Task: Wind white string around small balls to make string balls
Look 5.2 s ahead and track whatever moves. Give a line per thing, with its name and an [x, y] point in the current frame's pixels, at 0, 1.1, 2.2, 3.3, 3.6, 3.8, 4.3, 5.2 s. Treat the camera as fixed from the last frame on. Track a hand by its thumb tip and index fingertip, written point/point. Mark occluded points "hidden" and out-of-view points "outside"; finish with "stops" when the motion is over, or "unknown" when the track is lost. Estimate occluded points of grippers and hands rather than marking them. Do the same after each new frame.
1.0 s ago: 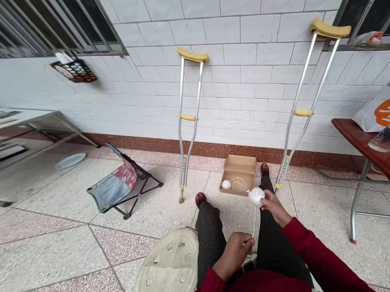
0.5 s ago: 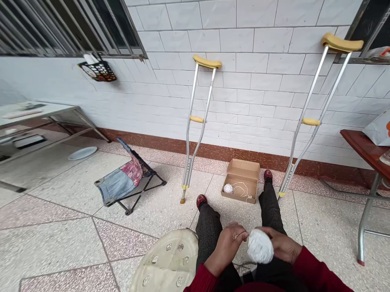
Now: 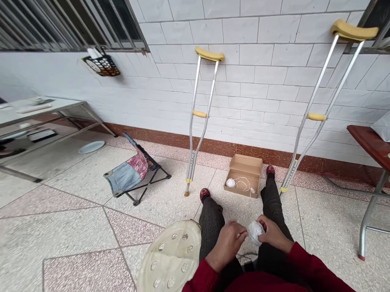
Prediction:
white string ball: hidden [260, 233] [255, 216] [258, 222] [260, 207] [252, 243] [256, 223] [250, 232]
left hand: [248, 232]/[245, 244] [249, 223]/[248, 235] [251, 235]/[250, 246] [250, 225]/[250, 238] [258, 240]/[255, 253] [249, 228]/[247, 238] [251, 236]/[251, 249] [248, 224]/[248, 235]

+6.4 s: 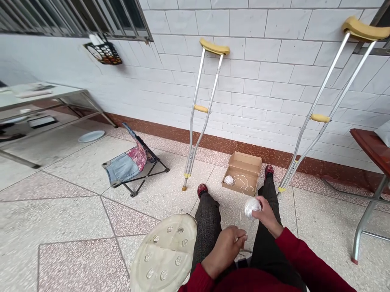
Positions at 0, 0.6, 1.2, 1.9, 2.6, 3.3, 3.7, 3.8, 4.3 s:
white string ball: [252, 208] [253, 210] [246, 242] [247, 237] [249, 216] [243, 248] [244, 231] [246, 243] [248, 208]
left hand: [246, 236]/[243, 249] [249, 237]/[246, 252] [241, 221]/[240, 232] [241, 225]/[238, 234] [246, 232]/[243, 244] [236, 225]/[233, 240] [234, 204]/[234, 217] [236, 209]/[235, 221] [248, 234]/[245, 249]
right hand: [250, 206]/[247, 201] [251, 211]/[251, 199] [248, 244]/[243, 224] [248, 239]/[243, 222] [252, 221]/[250, 204] [245, 236]/[242, 241] [248, 226]/[248, 227] [249, 240]/[248, 238] [253, 211]/[251, 202]

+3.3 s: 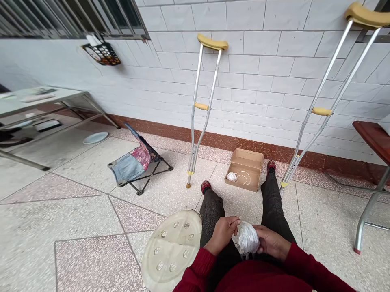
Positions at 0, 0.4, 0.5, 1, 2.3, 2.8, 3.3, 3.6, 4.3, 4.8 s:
white string ball: [246, 238] [246, 222] [248, 234] [250, 201] hidden [237, 170] stops
small coil of white string: hidden hidden hidden hidden hidden hidden [250, 217] [256, 217] [252, 205] [266, 201]
left hand: [240, 219]/[237, 233] [237, 198]/[238, 211] [239, 203]/[238, 214] [251, 227]/[249, 241] [244, 217]/[245, 232] [253, 231]/[251, 248] [254, 217]/[254, 230] [251, 234]/[251, 245] [240, 200]/[241, 208] [242, 193]/[241, 202]
right hand: [249, 229]/[246, 233] [251, 219]/[251, 220] [253, 232]/[252, 230] [255, 204]/[253, 196] unknown

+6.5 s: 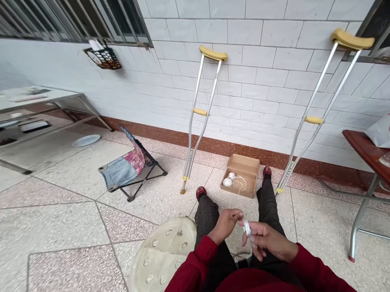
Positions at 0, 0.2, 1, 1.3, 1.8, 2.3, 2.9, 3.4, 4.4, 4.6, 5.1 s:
small coil of white string: [247, 228] [258, 202] [249, 245] [256, 206] [256, 215] [254, 223] [261, 209] [260, 218] [251, 235] [262, 202] [260, 205]
left hand: [244, 214]/[243, 225] [255, 231]/[251, 243] [242, 222]/[240, 233] [255, 240]/[252, 254] [253, 229]/[251, 243] [248, 222]/[248, 235] [254, 224]/[254, 238] [253, 219]/[253, 231] [249, 220]/[247, 232] [259, 234]/[256, 246] [255, 229]/[254, 240]
right hand: [250, 238]/[240, 225] [256, 207]/[252, 197] [251, 255]/[241, 242] [256, 212]/[251, 202] [256, 224]/[249, 208] [261, 250]/[247, 216] [267, 234]/[255, 202] [270, 250]/[253, 213] [269, 279]/[245, 238] [266, 228]/[258, 195] [263, 233]/[255, 200]

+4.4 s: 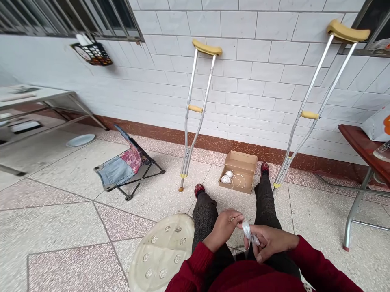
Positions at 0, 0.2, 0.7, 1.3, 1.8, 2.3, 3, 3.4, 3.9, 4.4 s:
small coil of white string: [246, 230] [257, 197] [255, 200] [256, 200] [260, 195] [251, 221] [260, 196] [250, 227] [246, 231] [247, 219]
left hand: [244, 215]/[243, 227] [254, 228]/[252, 240] [251, 223]/[249, 234] [254, 225]/[252, 236] [255, 225]/[252, 238] [248, 212]/[246, 224] [253, 228]/[250, 241] [243, 214]/[242, 225] [237, 212]/[236, 222] [243, 223]/[242, 234]
right hand: [263, 270]/[240, 232] [260, 222]/[253, 191] [257, 227]/[250, 195] [258, 225]/[251, 196] [265, 215]/[256, 187] [266, 254]/[244, 217] [263, 217]/[255, 189] [264, 264]/[243, 230] [256, 264]/[239, 231] [253, 249]/[240, 224]

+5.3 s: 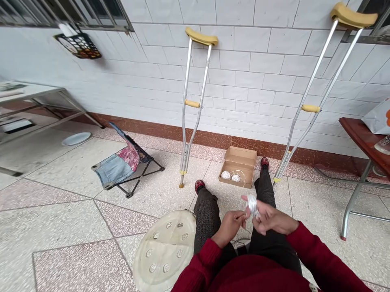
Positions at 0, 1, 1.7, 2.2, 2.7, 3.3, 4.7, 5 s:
small coil of white string: [252, 204] [248, 230] [253, 210] [247, 225] [247, 222] [247, 225] [246, 223] [254, 188]
left hand: [248, 216]/[247, 229] [244, 213]/[240, 224] [247, 218]/[246, 232] [242, 213]/[240, 226] [244, 218]/[242, 228] [244, 219]/[242, 230] [239, 212]/[237, 225] [243, 221]/[241, 234]
right hand: [260, 229]/[245, 198] [260, 259]/[242, 229] [264, 230]/[247, 208] [257, 252]/[242, 229] [251, 245]/[240, 221] [253, 252]/[241, 228] [255, 248]/[242, 228] [259, 203]/[249, 184]

